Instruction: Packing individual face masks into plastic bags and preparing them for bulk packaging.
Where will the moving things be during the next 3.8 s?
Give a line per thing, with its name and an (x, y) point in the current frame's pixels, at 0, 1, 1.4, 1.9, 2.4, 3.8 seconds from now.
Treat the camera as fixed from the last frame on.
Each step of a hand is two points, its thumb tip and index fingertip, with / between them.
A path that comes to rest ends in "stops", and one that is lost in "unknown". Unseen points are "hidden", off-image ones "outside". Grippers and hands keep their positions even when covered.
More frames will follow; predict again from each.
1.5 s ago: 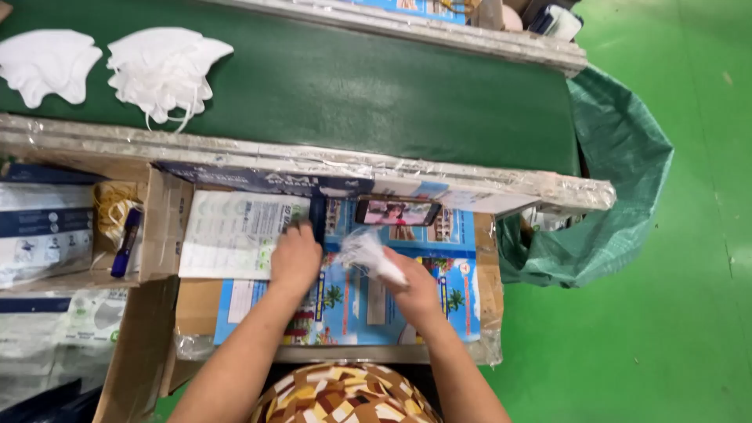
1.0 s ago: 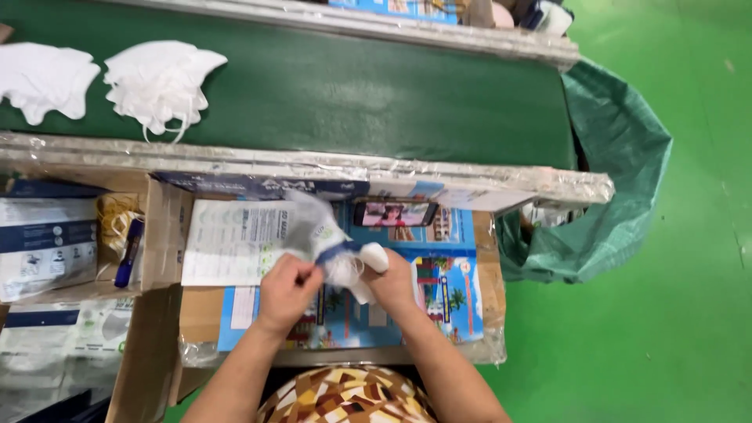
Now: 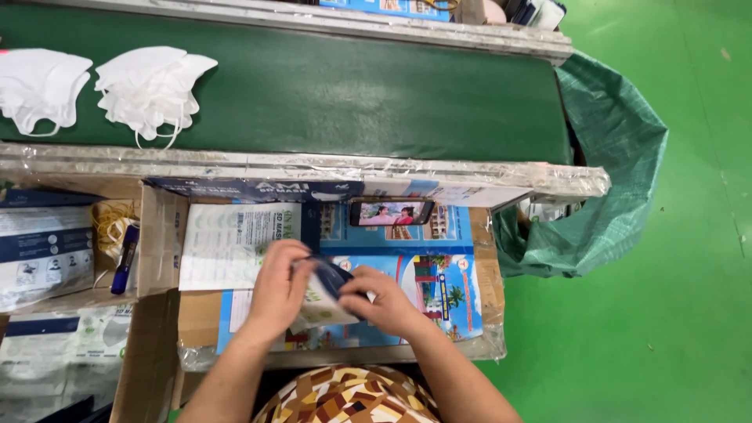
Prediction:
white and navy plastic mask bag: (320, 298) (538, 124) (538, 124) (538, 124) (538, 124) hidden
stack of white face masks: (152, 90) (157, 70) (233, 109) (342, 279) (353, 292) (331, 293)
white and navy plastic mask bag: (247, 246) (247, 246) (247, 246) (247, 246) (247, 246) (248, 306)
left hand: (300, 254)/(297, 253) (194, 114)/(140, 51) (221, 139)/(218, 128) (319, 300)/(298, 243) (339, 318)/(357, 276) (299, 307)/(292, 302)
right hand: (343, 304)/(342, 297) (356, 281)/(357, 273) (356, 280)/(353, 264) (358, 296)/(365, 261) (343, 312)/(343, 284) (322, 315)/(317, 307)

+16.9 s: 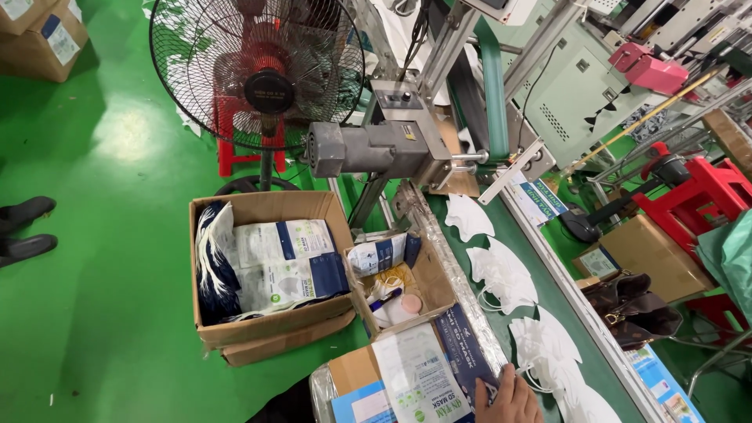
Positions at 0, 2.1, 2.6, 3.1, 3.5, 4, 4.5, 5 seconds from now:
stack of white face masks: (587, 405) (587, 405) outside outside outside outside outside outside
white and navy plastic mask bag: (425, 374) (425, 374) (425, 374) (425, 374) (425, 374) (425, 374) (427, 402) outside
right hand: (481, 386)/(511, 367) outside outside outside outside outside outside outside

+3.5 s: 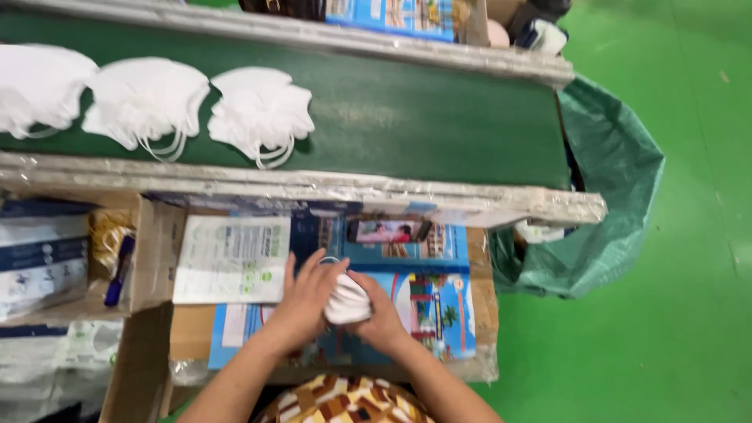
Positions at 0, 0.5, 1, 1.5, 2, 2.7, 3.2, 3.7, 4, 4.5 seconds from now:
stack of white face masks: (347, 298) (391, 353) (352, 297) (353, 279) (343, 285) hidden hidden hidden hidden hidden
white and navy plastic mask bag: (241, 258) (241, 258) (241, 257) (259, 276) (316, 320) (336, 327) (482, 188) hidden hidden hidden
stack of white face masks: (260, 113) (260, 113) (260, 113) (260, 113) (260, 113) (260, 113) (260, 113) (365, 167) (347, 255) (336, 279)
left hand: (329, 302)/(338, 255) (301, 270)/(300, 245) (292, 256)/(286, 255) (329, 294)/(322, 291) (322, 271)/(321, 271) (341, 298)/(341, 286) (361, 177)/(352, 141) (351, 178)/(357, 169) (321, 272)/(299, 225) (331, 305)/(334, 248)
right hand: (338, 321)/(351, 274) (400, 323)/(385, 315) (368, 313)/(359, 293) (347, 289)/(347, 274) (354, 313)/(341, 300) (356, 300)/(357, 298) (459, 259)/(441, 254) (422, 280)/(425, 251) (372, 278)/(373, 257) (328, 309)/(341, 265)

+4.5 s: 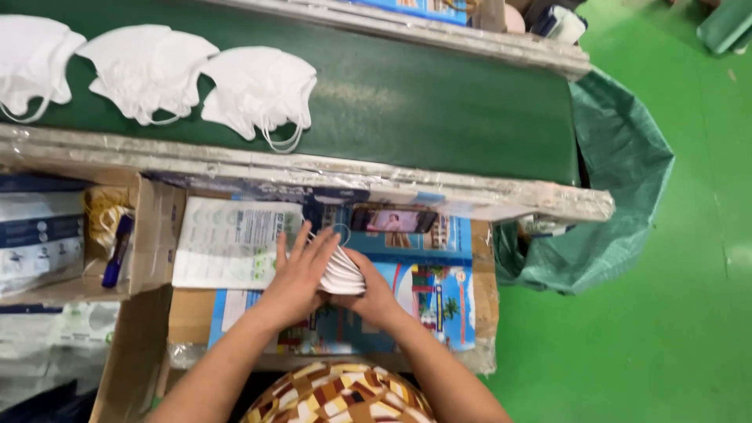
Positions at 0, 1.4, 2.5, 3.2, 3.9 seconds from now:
stack of white face masks: (341, 271) (362, 271) hidden hidden hidden
white and navy plastic mask bag: (243, 243) (310, 240) (339, 330) (526, 118) (526, 118)
stack of white face masks: (259, 92) (259, 92) (259, 92) (356, 102) (346, 281)
left hand: (336, 298)/(340, 241) (328, 283)/(319, 283) (345, 289)/(342, 282) (379, 141)/(365, 94) (311, 286)/(292, 226)
right hand: (333, 301)/(346, 258) (353, 272)/(355, 262) (354, 290)/(354, 282) (405, 269)/(391, 260) (364, 292)/(372, 259)

